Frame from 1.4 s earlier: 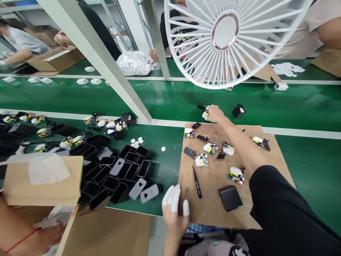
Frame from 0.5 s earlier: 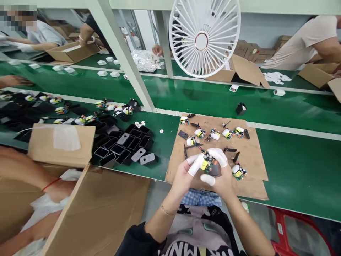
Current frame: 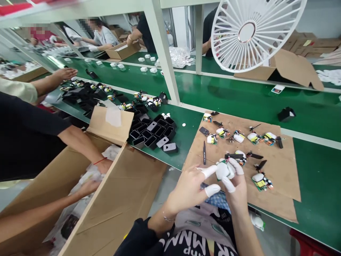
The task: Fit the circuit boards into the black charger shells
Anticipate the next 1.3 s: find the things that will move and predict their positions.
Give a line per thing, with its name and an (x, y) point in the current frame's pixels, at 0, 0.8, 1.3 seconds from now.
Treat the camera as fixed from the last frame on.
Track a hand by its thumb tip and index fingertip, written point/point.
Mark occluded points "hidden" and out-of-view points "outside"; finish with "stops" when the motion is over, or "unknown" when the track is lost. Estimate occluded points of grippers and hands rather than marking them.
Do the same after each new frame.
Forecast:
circuit board with white pad and black plug cap: (224, 170) (235, 179) (244, 175)
black charger shell: hidden (199, 147) (215, 172)
left hand: (218, 187)/(218, 168) (198, 147)/(194, 151) (226, 199)/(215, 151)
right hand: (221, 176)/(231, 161) (249, 184)/(239, 166) (259, 179)/(250, 164)

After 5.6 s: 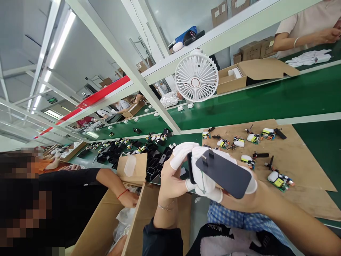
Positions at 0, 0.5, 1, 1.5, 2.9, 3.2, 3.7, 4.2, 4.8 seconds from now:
circuit board with white pad and black plug cap: hidden (206, 175) (206, 173) (206, 174) (199, 166) (205, 163) (207, 179) (196, 179) (184, 178)
black charger shell: (192, 168) (192, 168) (194, 167) (194, 169) (195, 169) (201, 166) (209, 180) (204, 201) (186, 178)
left hand: (205, 189)/(195, 151) (206, 188)/(196, 151) (205, 185)/(199, 151) (207, 188)/(198, 153) (207, 182)/(196, 150) (212, 178)/(201, 153) (211, 195)/(204, 181) (203, 206)/(202, 189) (193, 182)/(190, 169)

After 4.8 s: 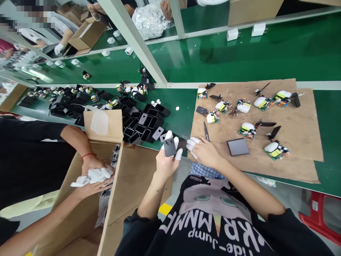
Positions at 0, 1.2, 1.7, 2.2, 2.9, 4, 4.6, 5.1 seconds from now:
circuit board with white pad and black plug cap: (169, 147) (168, 153) hidden hidden (199, 149) (210, 156) (215, 156) (214, 157)
black charger shell: (173, 146) (176, 150) (186, 146) (213, 157) (206, 153) (211, 158) (212, 159) (212, 161)
left hand: (180, 150)/(179, 137) (180, 153)/(183, 146) (177, 147)/(178, 132) (191, 146)/(196, 126) (192, 167)/(191, 136) (213, 166)/(205, 141) (215, 166)/(212, 144) (214, 167)/(212, 149)
right hand: (194, 153)/(187, 150) (224, 168)/(216, 162) (218, 168)/(217, 151) (203, 167)/(220, 138) (197, 162)/(211, 142) (231, 165)/(216, 145) (223, 157)/(220, 161) (220, 158)/(218, 156)

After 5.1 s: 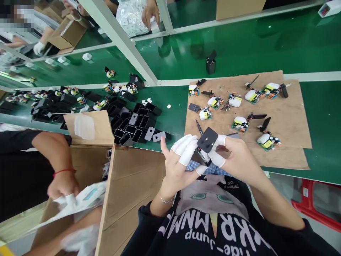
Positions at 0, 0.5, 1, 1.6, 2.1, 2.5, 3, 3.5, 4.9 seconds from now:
black charger shell: (202, 156) (205, 155) (201, 150) (247, 102) (258, 75) (232, 66) (219, 57) (229, 59) (229, 59)
circuit board with white pad and black plug cap: (194, 90) (194, 90) (194, 90) (194, 90) (194, 90) (194, 90) (194, 90) (194, 89) (216, 156)
left hand: (206, 162)/(200, 144) (209, 162)/(198, 146) (208, 158)/(193, 138) (206, 142)/(196, 122) (189, 145)/(185, 136) (186, 145)/(180, 135) (186, 146)/(183, 138) (186, 150)/(184, 141) (210, 158)/(204, 151)
right hand: (210, 152)/(208, 151) (202, 148)/(194, 145) (206, 148)/(195, 140) (251, 100)/(238, 104) (263, 74)/(243, 80) (240, 61)/(225, 68) (220, 60)/(228, 51) (183, 88)/(184, 84) (214, 168)/(210, 141)

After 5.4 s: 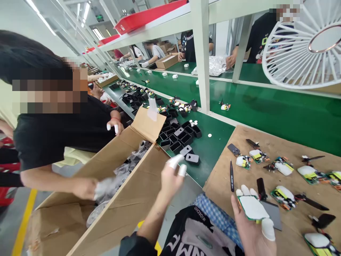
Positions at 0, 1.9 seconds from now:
circuit board with white pad and black plug cap: (253, 208) (299, 245)
left hand: (185, 165)/(185, 158) (244, 136)/(255, 134)
right hand: (264, 212)/(253, 192) outside/(321, 238)

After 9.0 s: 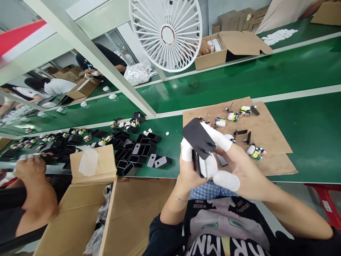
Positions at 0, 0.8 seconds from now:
circuit board with white pad and black plug cap: (208, 164) (203, 152)
black charger shell: (198, 164) (202, 158)
left hand: (219, 169)/(193, 137) (215, 170)/(190, 150)
right hand: (206, 179)/(200, 132) (193, 156)/(201, 131)

